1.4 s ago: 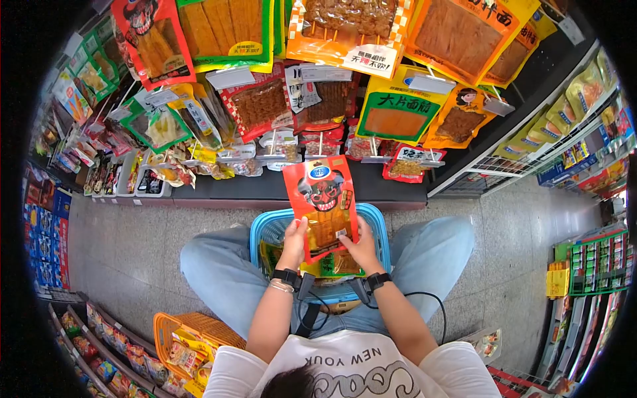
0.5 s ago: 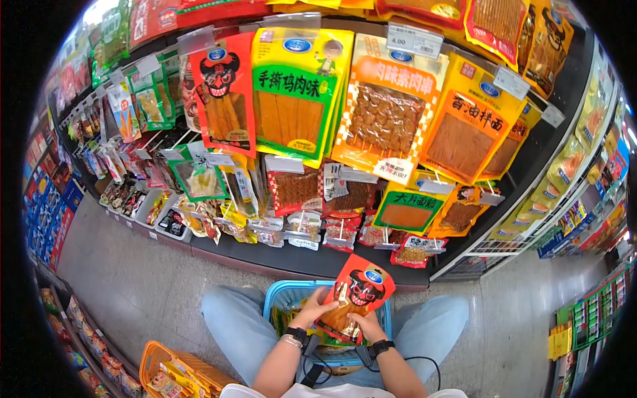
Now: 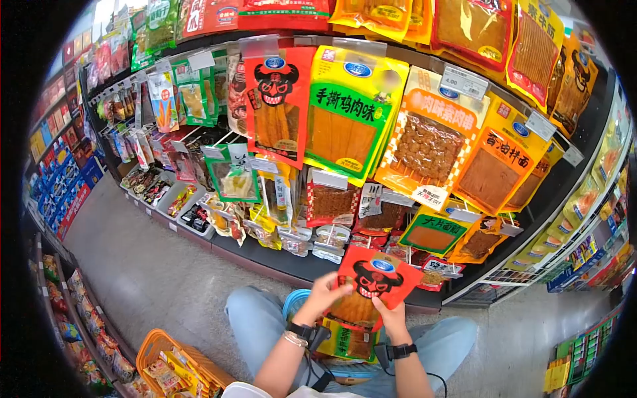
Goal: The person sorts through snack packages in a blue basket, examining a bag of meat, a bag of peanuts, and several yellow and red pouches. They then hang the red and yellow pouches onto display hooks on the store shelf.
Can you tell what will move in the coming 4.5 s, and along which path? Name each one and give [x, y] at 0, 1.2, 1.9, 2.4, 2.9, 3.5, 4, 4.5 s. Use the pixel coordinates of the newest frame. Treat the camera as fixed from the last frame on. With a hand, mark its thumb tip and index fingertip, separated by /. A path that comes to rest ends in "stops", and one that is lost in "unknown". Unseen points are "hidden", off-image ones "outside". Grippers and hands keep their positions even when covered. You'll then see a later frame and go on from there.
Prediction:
red bull-face snack pouch: [370, 291] [265, 138] [277, 110] [278, 108] [278, 107] [275, 104] [279, 106] [284, 103]
left hand: [351, 287]/[351, 278] [253, 82]/[244, 79] [261, 56]/[256, 55] [261, 55]/[257, 51] [263, 52]/[258, 49] [256, 64]/[239, 56] [294, 127]/[275, 93] [302, 122]/[285, 81]
right hand: [374, 300]/[378, 289] [263, 136]/[267, 132] [277, 104]/[280, 100] unknown

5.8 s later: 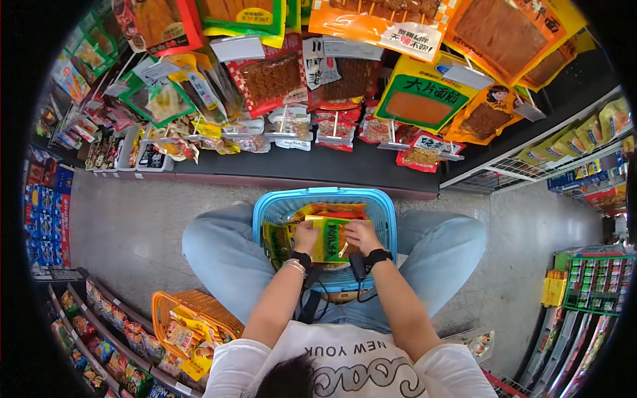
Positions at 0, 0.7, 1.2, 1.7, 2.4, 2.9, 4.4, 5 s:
yellow and green snack pouch: [333, 240] [339, 237] [327, 214] [336, 203] [345, 204] [347, 175] [309, 202] [250, 135]
left hand: [319, 225]/[311, 222] [321, 245]/[311, 244] [338, 215]/[345, 221] [324, 197]/[324, 191] [327, 235]/[325, 219] [346, 234]/[312, 190] [293, 217]/[284, 188] [204, 72]/[188, 63]
right hand: [352, 222]/[350, 220] [352, 231]/[354, 230] [349, 214]/[338, 216] [348, 218]/[349, 209] [355, 233]/[354, 215] [338, 226]/[342, 208] [329, 236]/[327, 214] [308, 174]/[310, 159]

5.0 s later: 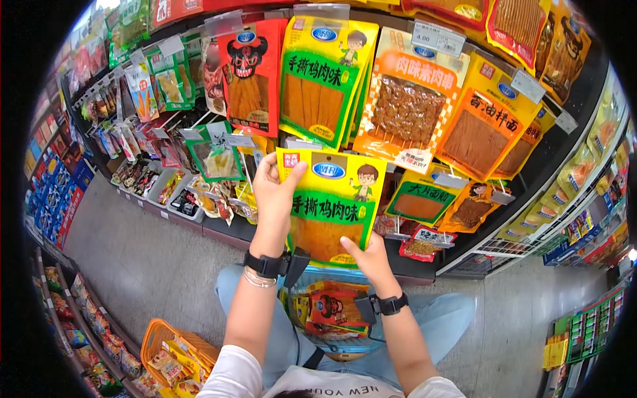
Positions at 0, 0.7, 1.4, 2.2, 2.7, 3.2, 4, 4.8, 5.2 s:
yellow and green snack pouch: [328, 207] [321, 114] [323, 77] [326, 79] [325, 83] [328, 80] [321, 122] stops
left hand: [302, 165]/[288, 154] [291, 63]/[281, 62] [294, 29]/[283, 29] [303, 56]/[276, 36] [340, 106]/[321, 62] [347, 94]/[335, 45] [293, 203]/[291, 197] [321, 307]/[317, 311] [323, 308]/[321, 312]
right hand: [344, 240]/[345, 231] [337, 64]/[360, 56] [330, 25]/[362, 27] [347, 50]/[381, 34] [353, 135]/[364, 124] [353, 152]/[359, 141] [320, 202]/[325, 193] [351, 311]/[350, 313] [348, 309]/[349, 309]

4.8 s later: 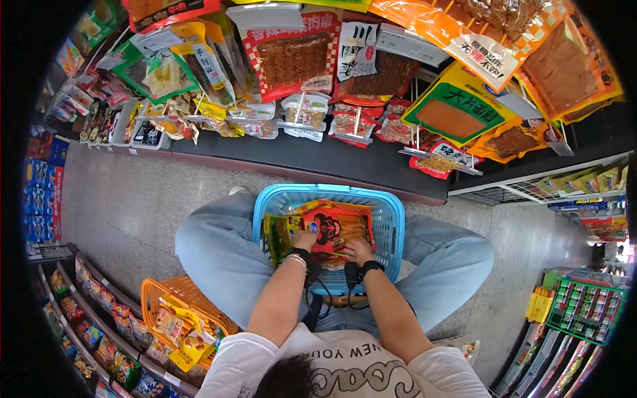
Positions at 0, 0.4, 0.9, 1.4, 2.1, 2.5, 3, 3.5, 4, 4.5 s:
red bull-face snack pouch: [336, 229] [339, 229] [340, 230] [349, 231] [367, 255] [349, 226] [360, 247] [362, 258] [103, 361] hidden
left hand: [315, 232]/[311, 235] [317, 233]/[315, 238] [345, 215]/[347, 221] [307, 219]/[300, 206] [338, 261]/[336, 238] [366, 255]/[347, 214] [322, 236]/[325, 223] [317, 235]/[319, 216] [129, 106]/[85, 82] unknown
right hand: [350, 238]/[349, 239] [348, 238]/[348, 235] [343, 247]/[343, 226] [363, 231]/[358, 222] [356, 269]/[359, 245] [347, 257]/[349, 236] [362, 257]/[368, 234] [355, 260]/[362, 233] [267, 215]/[277, 179] unknown

